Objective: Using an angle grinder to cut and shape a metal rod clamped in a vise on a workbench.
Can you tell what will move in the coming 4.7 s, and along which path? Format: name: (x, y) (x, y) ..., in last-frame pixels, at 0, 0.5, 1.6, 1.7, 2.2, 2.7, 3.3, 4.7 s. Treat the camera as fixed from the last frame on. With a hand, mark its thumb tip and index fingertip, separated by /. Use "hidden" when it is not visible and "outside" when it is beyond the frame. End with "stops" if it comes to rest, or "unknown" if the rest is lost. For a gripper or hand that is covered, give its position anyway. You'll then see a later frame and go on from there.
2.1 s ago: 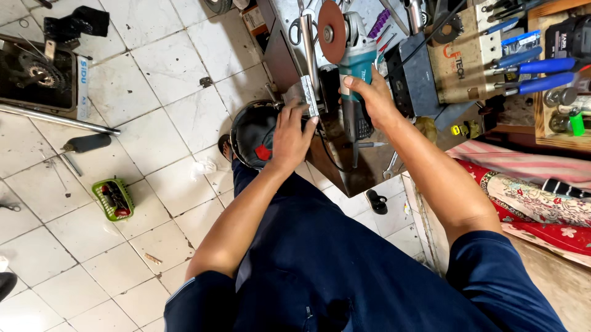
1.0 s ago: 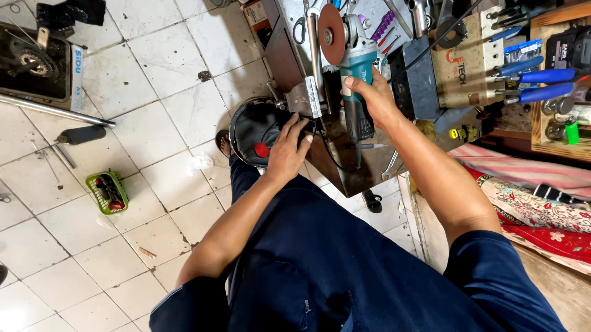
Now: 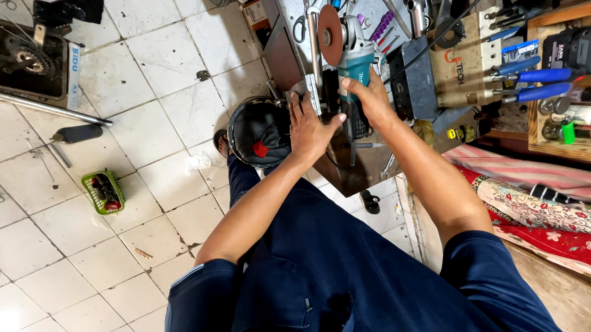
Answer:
teal angle grinder: (355, 71) (354, 69) (354, 67) (354, 67) (365, 81) (407, 68) (412, 82) (325, 69)
left hand: (344, 116)/(306, 92) (345, 115)/(306, 92) (345, 114)/(306, 92) (345, 114)/(305, 93) (331, 123)/(315, 97) (373, 153)/(369, 105) (395, 147)/(376, 95) (337, 61)/(340, 65)
right hand: (340, 80)/(349, 71) (341, 80)/(348, 71) (340, 76)/(349, 70) (340, 76)/(348, 70) (352, 88)/(355, 83) (402, 74)/(390, 73) (417, 99)/(415, 79) (361, 145)/(365, 116)

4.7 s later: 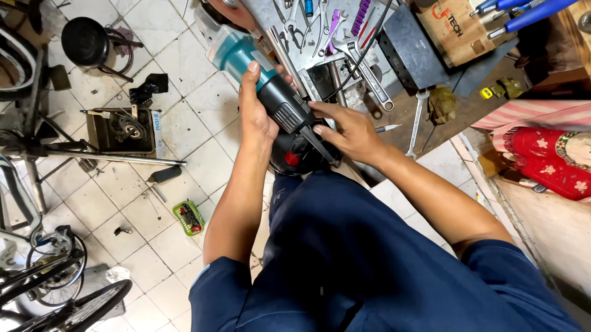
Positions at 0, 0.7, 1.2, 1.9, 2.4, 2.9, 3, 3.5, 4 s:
teal angle grinder: (256, 74) (262, 87) (262, 90) (273, 94) (275, 86) (275, 84) (275, 81) stops
left hand: (256, 65)/(275, 66) (269, 81)/(277, 88) (274, 85)/(277, 92) (291, 99)/(282, 99) (294, 91)/(284, 88) (292, 89)/(281, 86) stops
right hand: (317, 129)/(313, 103) (308, 141)/(308, 120) (311, 143)/(308, 123) (287, 144)/(298, 112) (282, 125)/(297, 101) (280, 121)/(294, 93) (280, 118)/(294, 92) stops

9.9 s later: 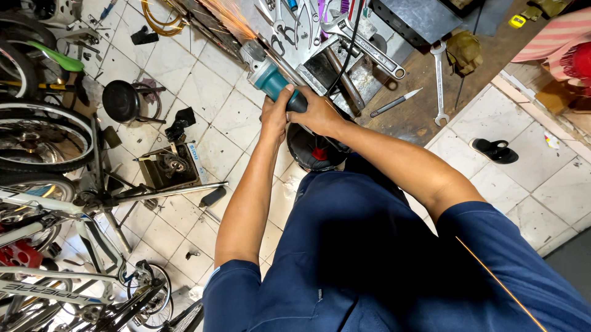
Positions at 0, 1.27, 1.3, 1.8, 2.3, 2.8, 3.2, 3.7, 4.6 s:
teal angle grinder: (272, 81) (271, 79) (271, 80) (271, 81) (266, 89) (242, 121) (244, 121) (288, 118) (349, 112)
left hand: (293, 83)/(286, 89) (291, 83)/(285, 89) (291, 83)/(285, 89) (292, 82)/(285, 88) (286, 93)/(275, 90) (263, 123)/(251, 109) (268, 123)/(257, 115) (304, 139)/(302, 132) (335, 202)/(335, 169)
right hand: (282, 117)/(290, 90) (283, 116)/(291, 90) (283, 116)/(291, 90) (285, 117)/(292, 91) (282, 123)/(286, 88) (266, 151)/(262, 106) (266, 155)/(265, 113) (298, 156)/(306, 124) (339, 142)/(347, 133)

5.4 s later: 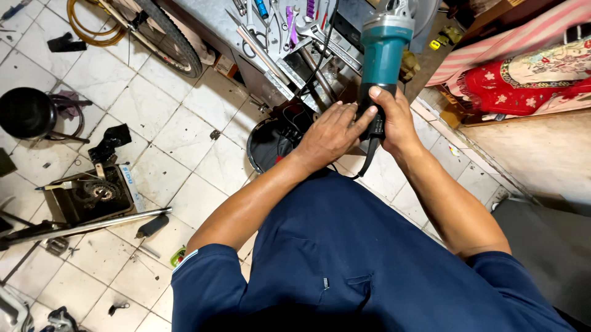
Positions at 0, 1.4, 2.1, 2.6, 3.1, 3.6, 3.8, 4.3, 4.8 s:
teal angle grinder: (383, 63) (378, 110) stops
left hand: (362, 132)/(375, 107) (264, 147)/(258, 137) (257, 89)/(252, 87) (260, 81)/(257, 80) (257, 76)/(256, 75) (271, 67)/(265, 73) (271, 75)/(267, 81) (276, 59)/(271, 68) (276, 65)/(275, 63)
right hand: (375, 88)/(376, 88) (365, 129)/(389, 123) (361, 129)/(389, 120) (363, 138)/(389, 127) (353, 146)/(356, 141) (266, 124)/(269, 126) (251, 127)/(251, 121) (257, 121)/(269, 128) (278, 131)/(286, 139)

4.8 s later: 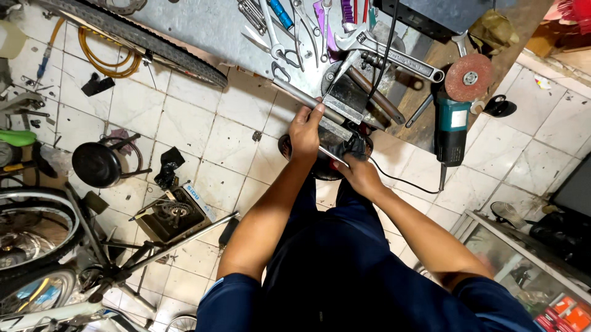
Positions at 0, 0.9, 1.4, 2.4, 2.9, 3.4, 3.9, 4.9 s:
left hand: (323, 104)/(320, 97) (321, 108)/(320, 94) (321, 105)/(319, 94) (317, 107)/(315, 97) (317, 108)/(316, 97) (320, 110)/(315, 100) (323, 109)/(316, 99) (321, 114)/(311, 111)
right hand: (336, 164)/(345, 168) (335, 164)/(338, 166) (335, 164)/(339, 167) (327, 155)/(330, 149) (326, 153)/(331, 155) (322, 151)/(324, 151) (304, 147)/(307, 152) (286, 167)/(288, 159)

